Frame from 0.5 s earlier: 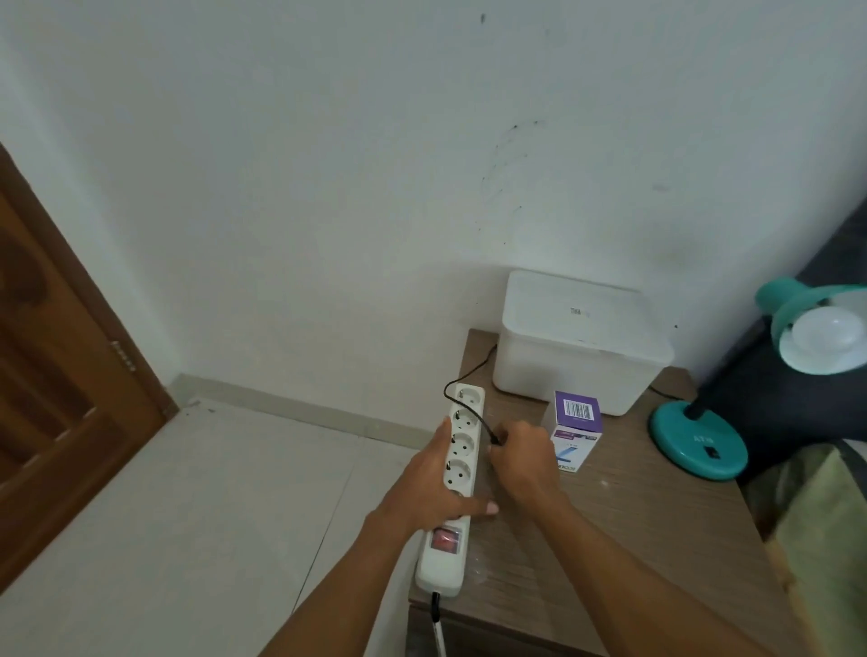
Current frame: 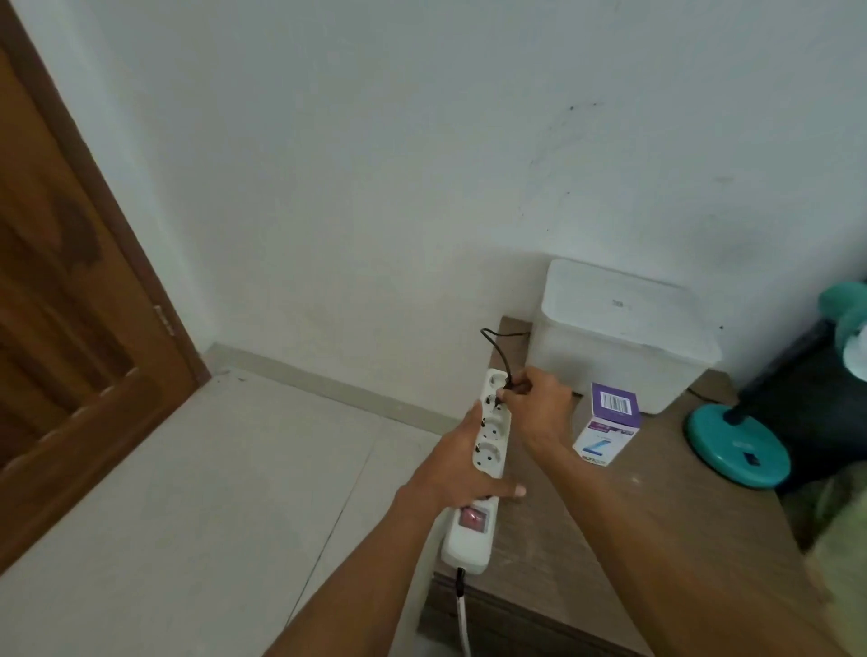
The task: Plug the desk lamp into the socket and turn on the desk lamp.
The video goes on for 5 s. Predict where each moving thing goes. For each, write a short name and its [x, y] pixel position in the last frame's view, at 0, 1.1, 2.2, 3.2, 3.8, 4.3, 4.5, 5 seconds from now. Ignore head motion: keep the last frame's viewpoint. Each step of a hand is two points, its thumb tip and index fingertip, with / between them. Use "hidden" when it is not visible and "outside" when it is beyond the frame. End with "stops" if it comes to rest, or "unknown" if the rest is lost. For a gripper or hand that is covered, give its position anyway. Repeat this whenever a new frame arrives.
black lamp plug with cord: [515, 387] [501, 402] [492, 405] stops
left hand: [526, 493]/[489, 401] [526, 493]/[487, 403] [600, 551]/[577, 449] [759, 568]/[738, 444] [765, 563]/[732, 445] [757, 557]/[727, 445] stops
right hand: [501, 390]/[505, 384] [496, 402]/[496, 404] [594, 493]/[597, 464] [739, 494]/[767, 458] [741, 498]/[762, 464] [740, 499]/[761, 462] stops

